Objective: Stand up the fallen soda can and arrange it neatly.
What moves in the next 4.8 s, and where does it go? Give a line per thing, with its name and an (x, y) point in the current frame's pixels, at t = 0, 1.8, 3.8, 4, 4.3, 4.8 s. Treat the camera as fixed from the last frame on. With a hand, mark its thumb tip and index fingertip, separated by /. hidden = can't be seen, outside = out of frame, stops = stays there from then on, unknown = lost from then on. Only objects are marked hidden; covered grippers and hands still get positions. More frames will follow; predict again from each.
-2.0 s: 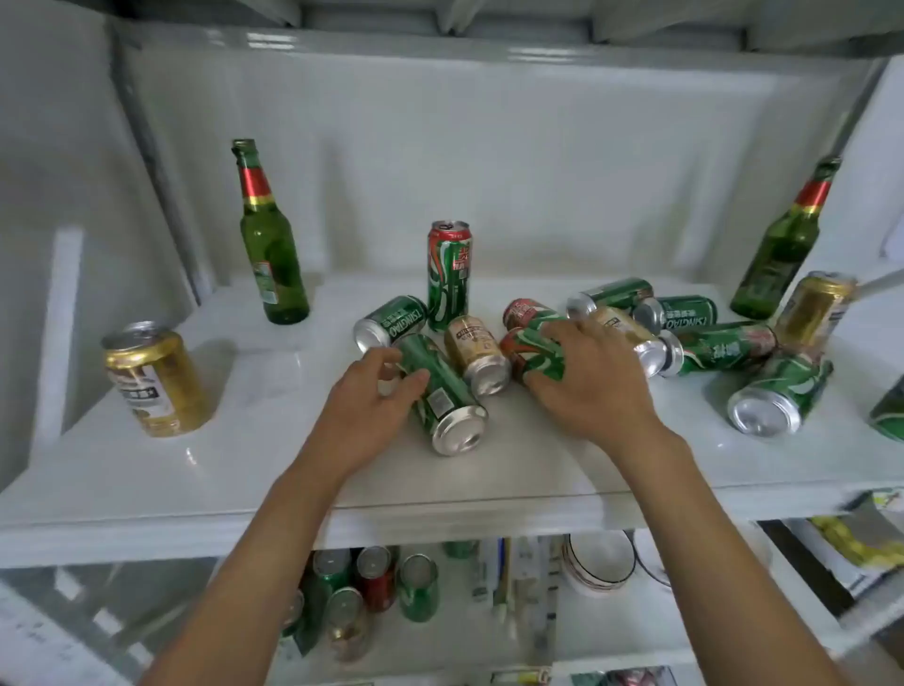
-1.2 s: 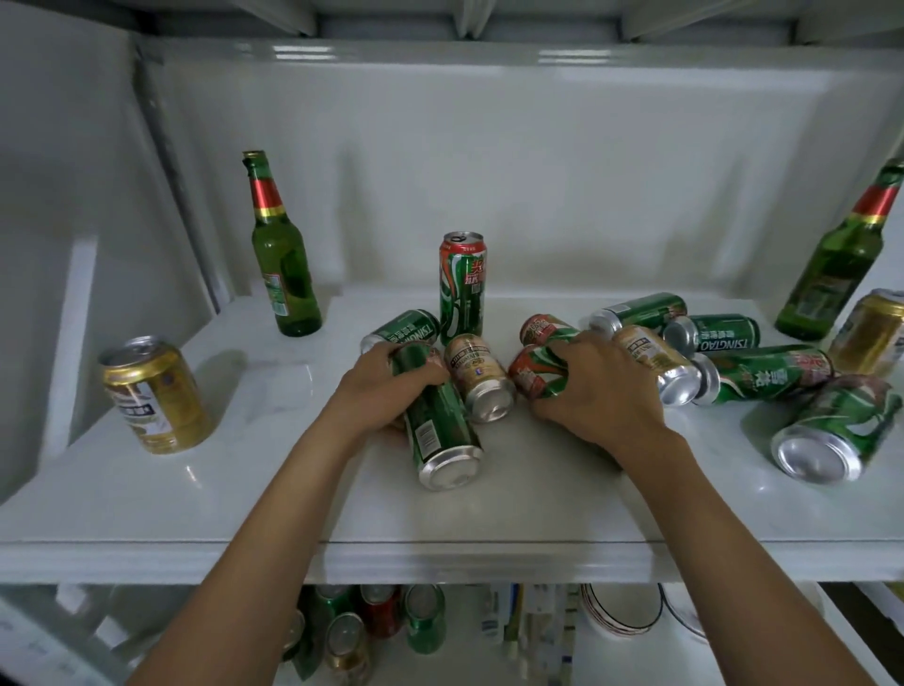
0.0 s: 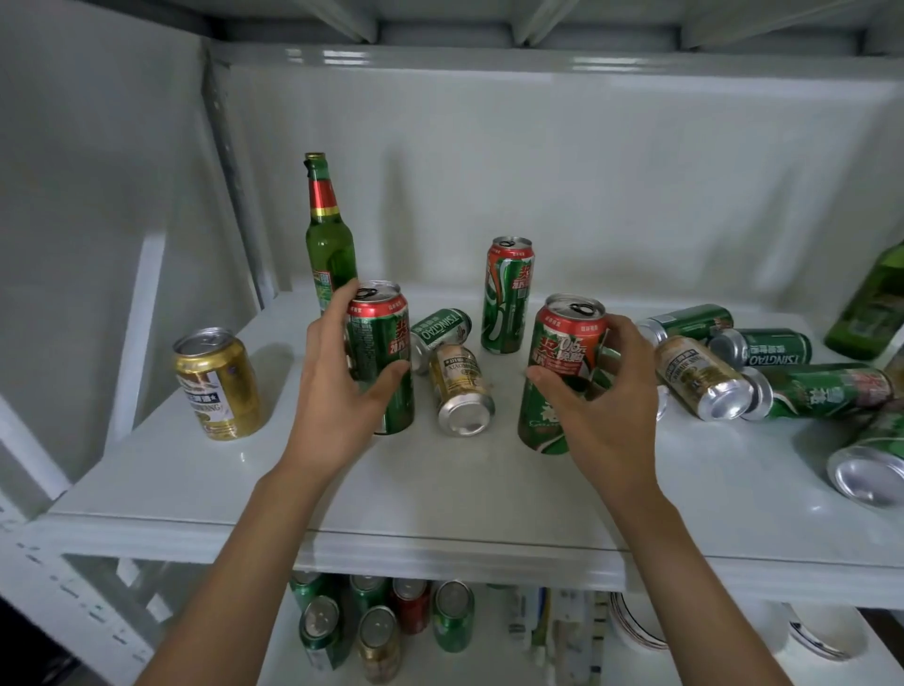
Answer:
short green Tsingtao can: (439, 334) (420, 320) hidden hidden hidden hidden
gold can: (460, 388) (444, 371) (550, 381) stops
tall green can with red top: (601, 366) (601, 366) (601, 366) (601, 366) (601, 366) (620, 360)
tall green can with red top: (873, 460) (873, 460) (873, 460) (873, 460) (900, 466) outside
left hand: (403, 368)/(358, 285) (392, 321)/(393, 314) unknown
right hand: (534, 369)/(594, 317) (426, 394)/(449, 343) outside outside/(893, 415) outside/(840, 418) outside/(862, 438)

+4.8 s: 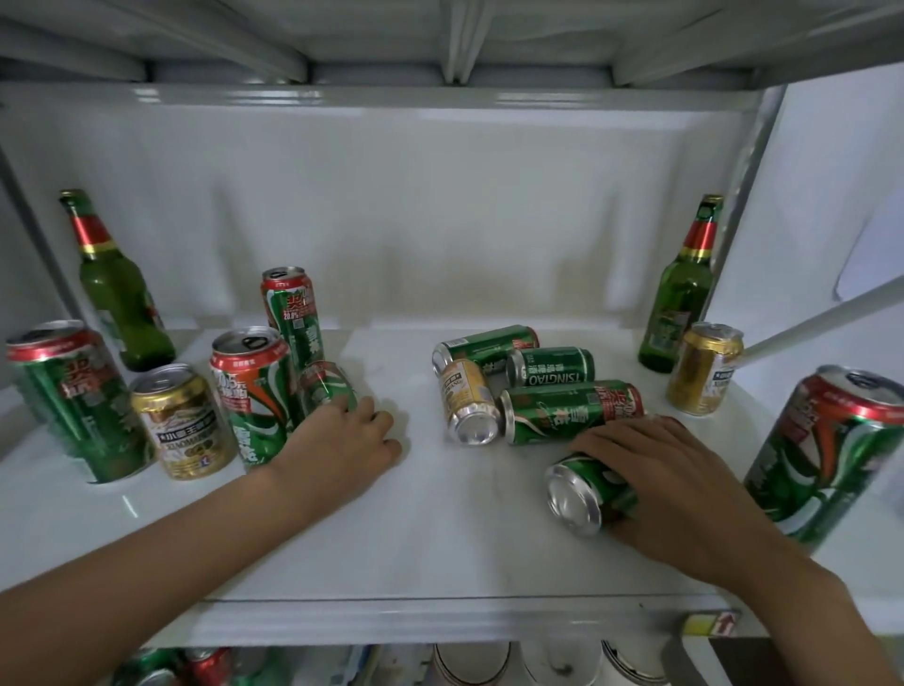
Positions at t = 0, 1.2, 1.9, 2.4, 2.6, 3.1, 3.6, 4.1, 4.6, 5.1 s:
tall green can with red top: (328, 392) (346, 375) (328, 382) (321, 334) stops
tall green can with red top: (600, 488) (374, 398) (327, 385) (367, 387) stops
gold can: (469, 402) (469, 402) (469, 402) (469, 402) (469, 402) (476, 422) (483, 425) (482, 406) (480, 438) (482, 438)
short green Tsingtao can: (549, 369) (549, 369) (549, 369) (549, 369) (545, 369) (534, 369) (531, 366) (557, 322) (601, 406) (623, 443)
left hand: (369, 439)/(384, 430) (382, 316)/(363, 311) (340, 334)/(374, 326) (361, 302)/(407, 270) (416, 339)/(457, 313) (467, 392)/(506, 375) (464, 420)/(485, 388) (502, 427)/(474, 376) (494, 432)/(477, 396) (477, 419)/(493, 395)
right hand: (615, 545)/(577, 458) (375, 392)/(410, 351) (346, 386)/(377, 355) (394, 413)/(420, 332) (513, 353)/(515, 322) (547, 368)/(514, 340) (539, 372)/(512, 355) (541, 319)/(558, 289) (595, 399)/(603, 339) (619, 441)/(625, 393)

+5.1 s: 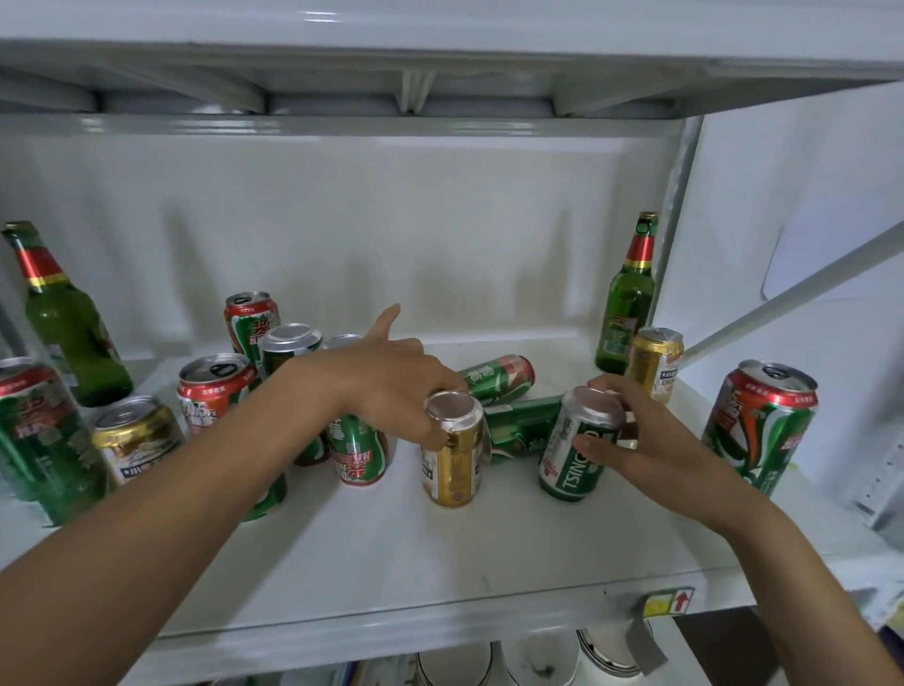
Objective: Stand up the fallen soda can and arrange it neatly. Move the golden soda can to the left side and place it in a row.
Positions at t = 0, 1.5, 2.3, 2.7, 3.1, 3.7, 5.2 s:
tall green can with red top: (492, 380) (467, 393) (454, 342) (436, 358) (445, 359) (449, 359) hidden
tall green can with red top: (527, 427) (527, 427) (523, 368) (534, 362) (529, 369) (530, 371) hidden
left hand: (446, 430)/(460, 406) (497, 370)/(542, 353) (478, 340)/(482, 285) (451, 366)/(453, 315) (456, 373)/(458, 317) (461, 382)/(457, 320) outside
right hand: (578, 441)/(580, 396) (503, 428)/(493, 399) (514, 383)/(511, 335) (525, 356)/(537, 320) (516, 356)/(535, 331) (517, 365)/(537, 336) outside

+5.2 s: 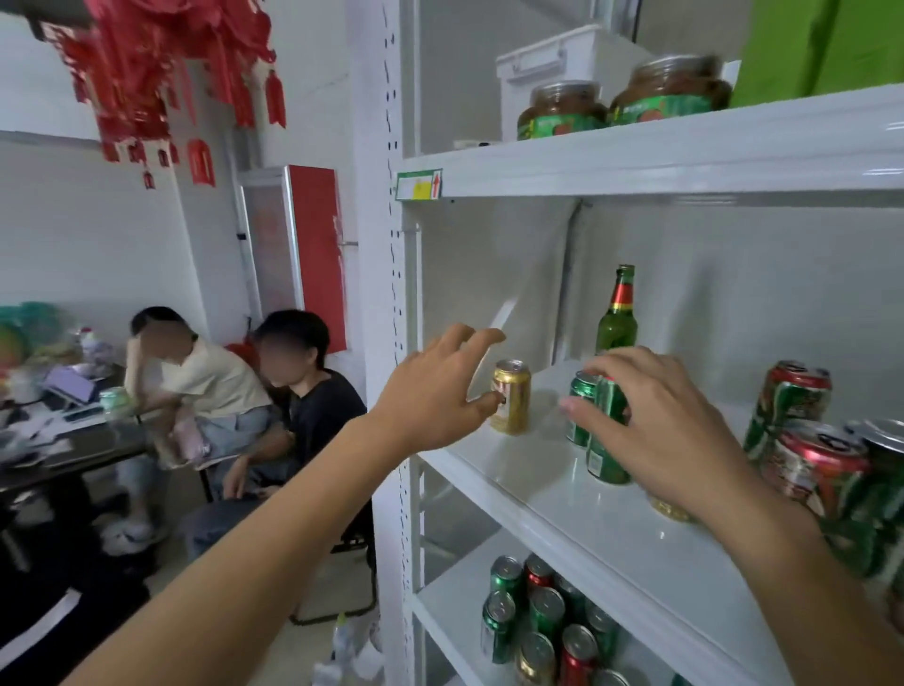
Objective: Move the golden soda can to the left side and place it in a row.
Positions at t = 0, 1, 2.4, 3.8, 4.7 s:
gold can: (671, 505) (671, 505) (514, 386) (534, 404) (534, 404)
gold can: (510, 396) (510, 396) (495, 385) hidden hidden
left hand: (500, 389)/(499, 331) (509, 362)/(522, 327) (510, 382)/(524, 355) (768, 640)/(825, 588) outside
right hand: (567, 394)/(581, 365) (550, 367)/(552, 352) (496, 379)/(529, 353) outside unknown

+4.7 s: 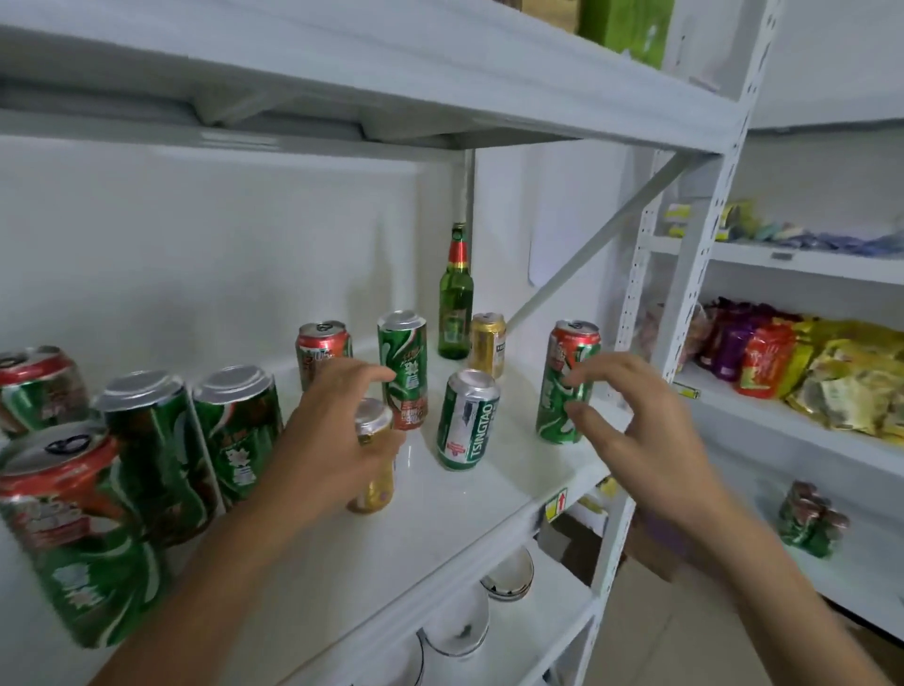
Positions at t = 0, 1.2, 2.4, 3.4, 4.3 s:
gold can: (371, 455) (340, 440) (224, 526) hidden hidden
left hand: (400, 436)/(396, 375) (378, 452)/(378, 447) (266, 478)/(140, 419) unknown
right hand: (572, 409)/(562, 392) (500, 353)/(470, 328) (401, 414)/(350, 345) unknown

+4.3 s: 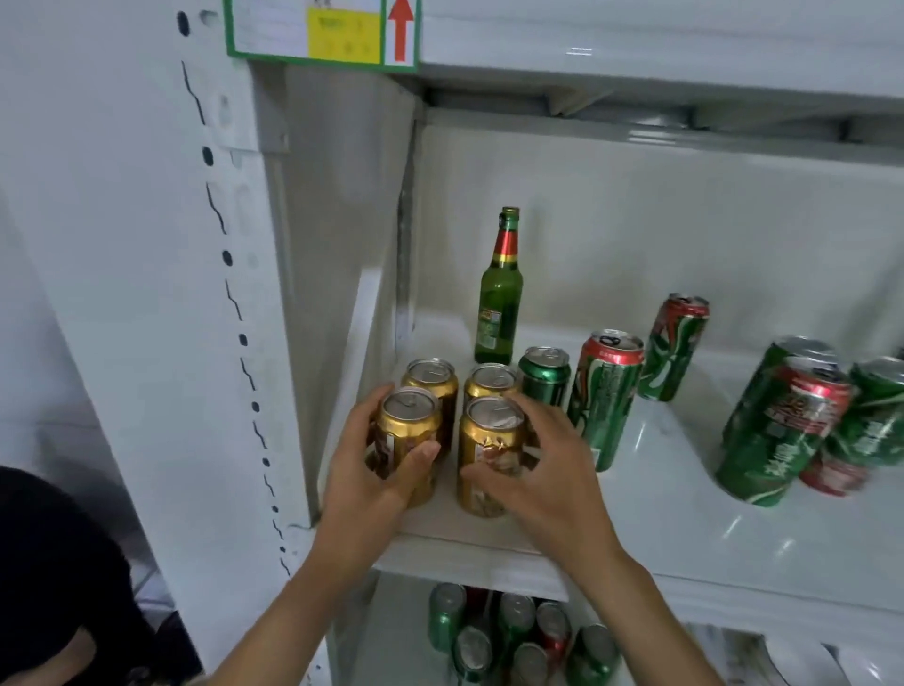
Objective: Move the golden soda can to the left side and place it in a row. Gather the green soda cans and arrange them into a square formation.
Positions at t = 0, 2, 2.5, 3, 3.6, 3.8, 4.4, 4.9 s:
tall green can with red top: (605, 399) (605, 399) (605, 399) (605, 399) (605, 399) (605, 399) (605, 399) (635, 378)
tall green can with red top: (781, 431) (781, 431) (781, 431) (781, 431) (781, 431) (781, 431) (781, 431) (824, 431)
short green Tsingtao can: (542, 379) (474, 388) (439, 338) (419, 376) (460, 459) (454, 459) (445, 460) (445, 460)
gold can: (407, 444) (743, 451) (743, 451) (743, 451) (743, 451) (743, 451) (743, 451) hidden
short green Tsingtao can: hidden outside outside outside (699, 473) (702, 474) (711, 475) (711, 475)
left hand: (433, 449)/(398, 389) (546, 399)/(559, 351) (546, 365)/(549, 315) (613, 448)/(644, 313) (629, 478)/(653, 407) (614, 476)/(643, 402) (661, 375)/(658, 322) (667, 363)/(674, 322)
right hand: (466, 469)/(496, 393) outside unknown

